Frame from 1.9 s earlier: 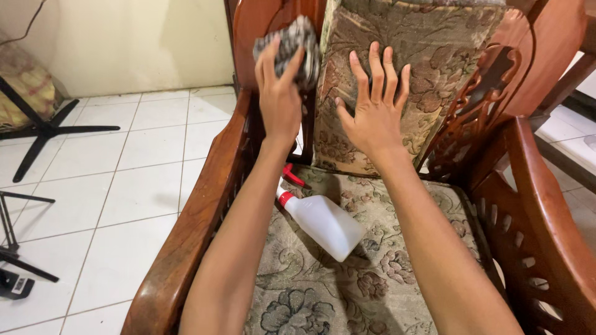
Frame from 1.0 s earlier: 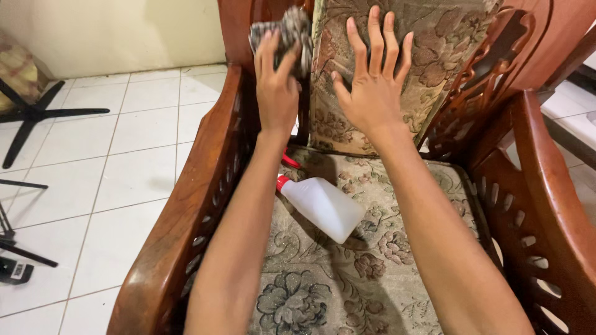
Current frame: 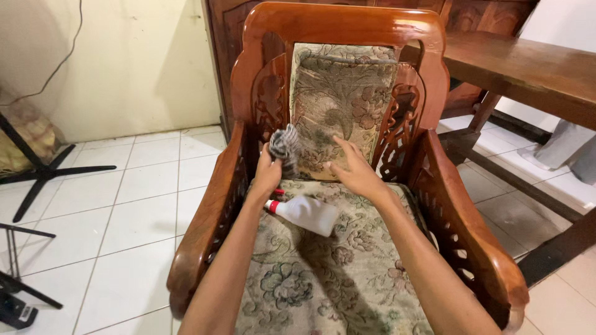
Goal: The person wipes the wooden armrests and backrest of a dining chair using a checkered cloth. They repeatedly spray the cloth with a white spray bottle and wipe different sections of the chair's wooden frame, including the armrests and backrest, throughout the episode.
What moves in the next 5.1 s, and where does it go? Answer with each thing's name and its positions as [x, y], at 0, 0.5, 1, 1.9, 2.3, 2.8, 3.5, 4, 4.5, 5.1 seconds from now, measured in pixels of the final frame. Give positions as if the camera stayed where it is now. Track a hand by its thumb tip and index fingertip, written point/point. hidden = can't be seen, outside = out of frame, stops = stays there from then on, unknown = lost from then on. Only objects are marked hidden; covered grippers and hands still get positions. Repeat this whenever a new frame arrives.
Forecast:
checkered cloth: [284, 149] [322, 156] [349, 177] [373, 164] [375, 163] [380, 156] [381, 160] [409, 161] [408, 172] [398, 177]
white spray bottle with red trigger: [303, 213] [303, 213] [303, 213] [323, 203] [327, 207] [324, 223] [326, 219] [340, 178] stops
left hand: [283, 152]/[282, 139] [307, 155]/[313, 144] [322, 159]/[309, 139] [328, 166]/[321, 158] [337, 167]/[344, 154] [353, 174]/[350, 171] [344, 174]/[345, 167] [349, 145]/[345, 137] [329, 142]/[313, 110] [332, 145]/[320, 124]
right hand: [327, 165]/[336, 137] [325, 163]/[325, 157] [356, 182]/[352, 178] [384, 162]/[375, 157] [386, 159]/[374, 156] [396, 150]/[382, 148] [398, 154]/[382, 151] [411, 172]/[422, 155] [412, 187]/[438, 160] [408, 187]/[429, 166]

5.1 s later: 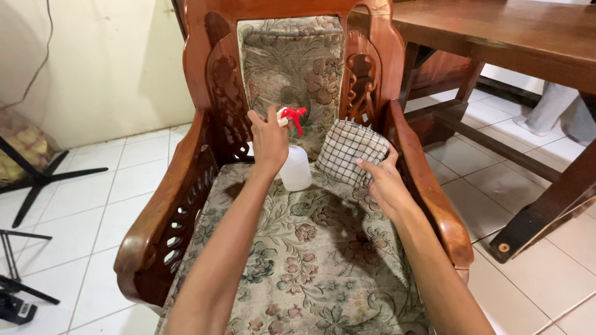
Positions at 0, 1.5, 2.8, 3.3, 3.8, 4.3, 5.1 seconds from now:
checkered cloth: [352, 153] [381, 102] [394, 77] [382, 75] [376, 69] [390, 51] outside
left hand: [288, 126]/[274, 106] [372, 103]/[374, 98] [389, 97]/[408, 76] [377, 101]/[389, 84] [372, 88]/[381, 62] [385, 74]/[399, 47] [253, 15]/outside
right hand: [360, 162]/[383, 140] [395, 95]/[389, 87] [416, 63]/[425, 56] [388, 90]/[397, 59] [400, 93]/[412, 65] [402, 87]/[420, 65] [285, 52]/[290, 4]

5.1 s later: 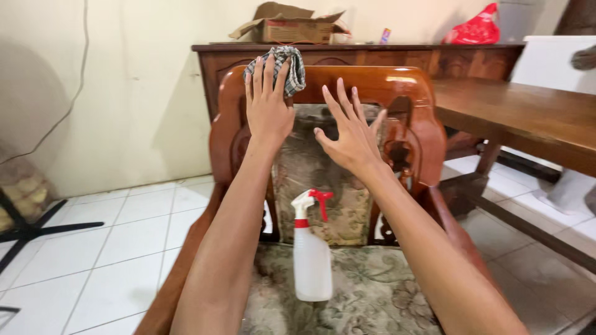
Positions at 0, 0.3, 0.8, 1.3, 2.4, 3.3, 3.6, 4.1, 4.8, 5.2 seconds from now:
checkered cloth: [277, 72] [242, 69] [292, 87] [391, 75] [416, 177] [402, 219] [391, 223] [394, 247] [344, 271] [367, 264]
left hand: [285, 97]/[285, 58] [258, 85]/[244, 55] [290, 112]/[306, 84] [392, 102]/[418, 69] [409, 198]/[422, 181] [394, 248]/[398, 239] [391, 249]/[390, 237] [376, 249]/[380, 237] [315, 255]/[317, 241] [302, 234]/[266, 216]
right hand: [318, 135]/[326, 90] [299, 147]/[314, 98] [317, 145]/[328, 101] [461, 135]/[467, 115] [457, 185]/[456, 166] [440, 211]/[443, 180] [421, 244]/[419, 214] [407, 266]/[417, 246] [356, 288]/[360, 271] [373, 262]/[375, 250]

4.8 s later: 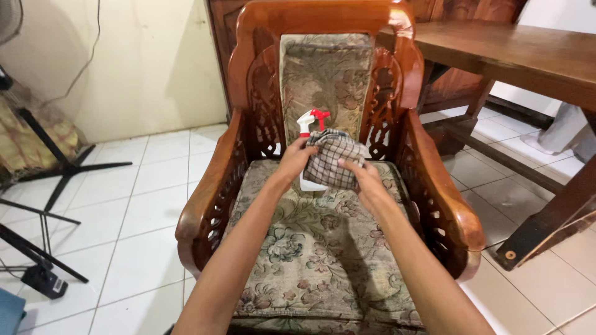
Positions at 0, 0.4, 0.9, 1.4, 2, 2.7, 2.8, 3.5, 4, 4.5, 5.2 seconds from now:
checkered cloth: [334, 159] [351, 158] [354, 152] [339, 131] [338, 131] [356, 133] [354, 135] [236, 141] [210, 177] stops
white spray bottle with red trigger: [308, 164] [308, 164] [312, 168] [296, 186] [284, 179] [284, 165] [288, 169] [295, 184] stops
left hand: [313, 149]/[315, 142] [303, 142]/[274, 130] [318, 138]/[316, 129] [309, 138]/[317, 138] [298, 134]/[303, 134] [318, 177]/[324, 153] [325, 193]/[329, 162] [219, 133]/[220, 128] [212, 180]/[214, 177] [204, 183]/[207, 164] [209, 180]/[212, 163]
right hand: [342, 163]/[346, 159] [355, 154]/[358, 149] [361, 146]/[357, 142] [345, 124]/[337, 124] [351, 119]/[343, 121] [371, 125]/[364, 121] [371, 127]/[362, 123] [261, 145]/[256, 145] [226, 184]/[227, 176] [208, 179]/[220, 167] [213, 179]/[227, 168]

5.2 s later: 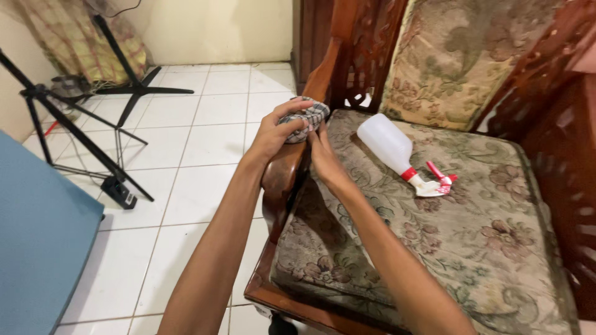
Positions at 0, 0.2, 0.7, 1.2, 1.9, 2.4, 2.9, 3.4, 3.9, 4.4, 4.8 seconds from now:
checkered cloth: [304, 119] [308, 115] [445, 112] outside outside [512, 104] [311, 137] [318, 126] [316, 132] [307, 149] [305, 169]
left hand: [304, 126]/[309, 107] [322, 135]/[313, 103] [439, 138]/[460, 112] outside [593, 182]/outside [499, 120]/[525, 97] [322, 151]/[323, 128] [334, 133]/[334, 115] [326, 142]/[333, 129] [324, 163]/[328, 144] [326, 191]/[325, 161]
right hand: [311, 126]/[322, 114] [339, 140]/[352, 115] [570, 185]/outside outside outside [528, 147]/[542, 130] [325, 172]/[325, 137] [327, 181]/[328, 152] [337, 170]/[339, 146] [333, 178]/[336, 153] [335, 181]/[332, 154]

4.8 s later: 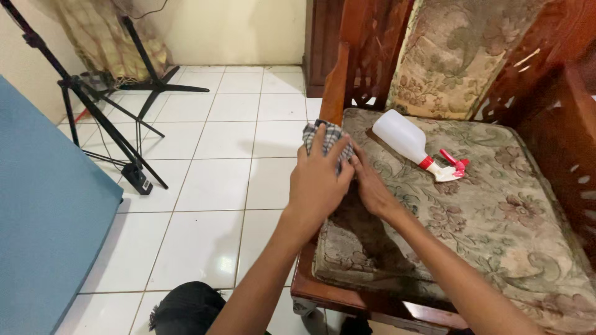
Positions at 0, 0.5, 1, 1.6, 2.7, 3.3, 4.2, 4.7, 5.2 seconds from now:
checkered cloth: [327, 144] [333, 124] [326, 142] [317, 171] [311, 165] [297, 157] [294, 198] [323, 125] [373, 123]
left hand: [346, 165]/[346, 138] [350, 131]/[344, 106] [344, 160]/[332, 128] [335, 181]/[323, 148] [311, 160]/[308, 139] [292, 153]/[317, 152] [296, 169]/[313, 171] [318, 138]/[309, 99] [382, 128]/[365, 93]
right hand: [353, 157]/[349, 136] [364, 142]/[357, 124] [349, 111]/[327, 118] [336, 127]/[322, 121] [330, 138]/[323, 120] [328, 139]/[321, 119] [327, 139]/[322, 120] [336, 142]/[335, 99] [373, 131]/[369, 117]

